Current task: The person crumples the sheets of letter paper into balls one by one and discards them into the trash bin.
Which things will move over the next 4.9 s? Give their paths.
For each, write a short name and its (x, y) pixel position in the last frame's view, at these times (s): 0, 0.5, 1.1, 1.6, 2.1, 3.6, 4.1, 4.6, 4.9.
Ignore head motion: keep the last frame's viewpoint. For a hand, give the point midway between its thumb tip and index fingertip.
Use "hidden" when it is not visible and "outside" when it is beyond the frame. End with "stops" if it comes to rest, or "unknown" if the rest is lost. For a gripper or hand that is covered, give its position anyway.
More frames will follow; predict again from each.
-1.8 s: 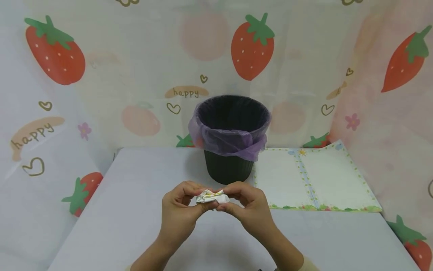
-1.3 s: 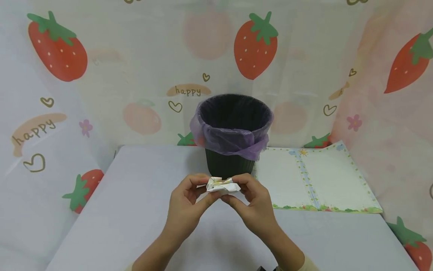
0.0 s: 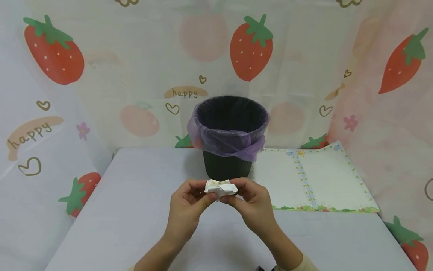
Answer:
crumpled white paper ball: (221, 188) (231, 177) (233, 175) (232, 175) (231, 177) (242, 152) (244, 130) (243, 109) (241, 97)
left hand: (212, 187) (211, 179) (195, 142) (199, 124) (202, 119) unknown
right hand: (220, 190) (230, 178) (234, 174) (234, 176) (233, 178) (243, 153) (245, 132) (243, 109) (239, 98)

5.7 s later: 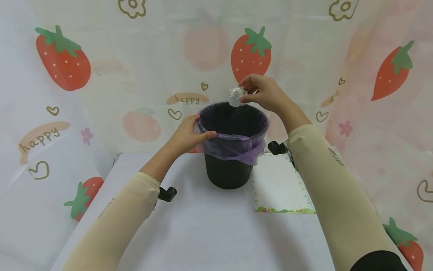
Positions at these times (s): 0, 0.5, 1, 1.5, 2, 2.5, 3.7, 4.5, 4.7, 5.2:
left hand: (206, 125) (205, 125) (205, 125) (205, 124) (206, 124) (205, 122) (256, 182) (258, 190) (257, 191) (256, 197)
right hand: (236, 97) (231, 93) (228, 93) (239, 103) (250, 113) (259, 122) (278, 144) (283, 158) (284, 159) (290, 164)

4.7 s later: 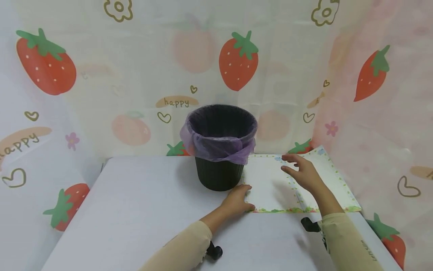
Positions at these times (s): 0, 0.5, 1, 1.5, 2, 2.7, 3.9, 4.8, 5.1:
letter paper sheet with decorated border: (270, 183) (270, 187) (270, 200) (270, 202) (270, 202) (270, 202) (275, 197) (284, 189) (284, 187)
left hand: (248, 193) (248, 199) (246, 210) (243, 212) (243, 212) (243, 213) (242, 207) (250, 188) (251, 187)
right hand: (274, 160) (280, 165) (281, 172) (278, 175) (275, 175) (280, 169) (290, 181) (301, 176) (302, 171)

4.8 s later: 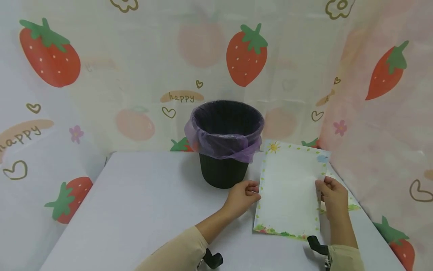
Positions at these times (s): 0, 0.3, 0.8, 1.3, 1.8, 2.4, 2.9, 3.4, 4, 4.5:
letter paper sheet with decorated border: (290, 190) (291, 187) (280, 176) (252, 176) (233, 173) (231, 174) (231, 174) (226, 170) (216, 165) (210, 169)
left hand: (255, 187) (256, 186) (239, 178) (212, 181) (193, 174) (198, 171) (204, 174) (202, 172) (194, 172) (193, 172)
right hand: (307, 176) (309, 171) (302, 166) (279, 166) (260, 162) (256, 161) (252, 163) (249, 165) (246, 160) (231, 172)

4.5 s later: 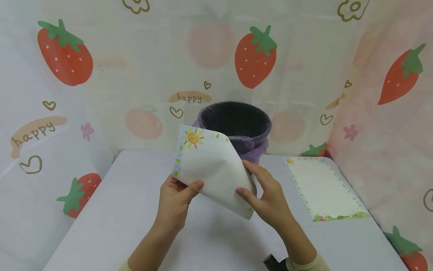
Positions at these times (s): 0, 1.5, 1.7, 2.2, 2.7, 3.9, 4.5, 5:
letter paper sheet with decorated border: (215, 169) (226, 185) (228, 185) (228, 188) (226, 192) (221, 200) (227, 192) (221, 191)
left hand: (199, 173) (206, 171) (209, 174) (213, 178) (215, 186) (202, 177) (221, 191) (218, 186)
right hand: (237, 173) (233, 186) (235, 187) (235, 191) (231, 193) (223, 202) (229, 197) (226, 202)

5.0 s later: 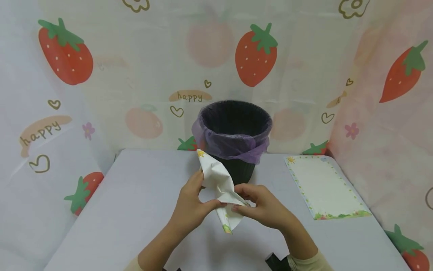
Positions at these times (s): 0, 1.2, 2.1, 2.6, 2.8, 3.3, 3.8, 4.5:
left hand: (219, 184) (216, 188) (216, 185) (220, 183) (221, 187) (224, 192) (221, 193) (222, 186)
right hand: (226, 201) (226, 188) (234, 189) (226, 196) (230, 202) (232, 191) (226, 193) (237, 184)

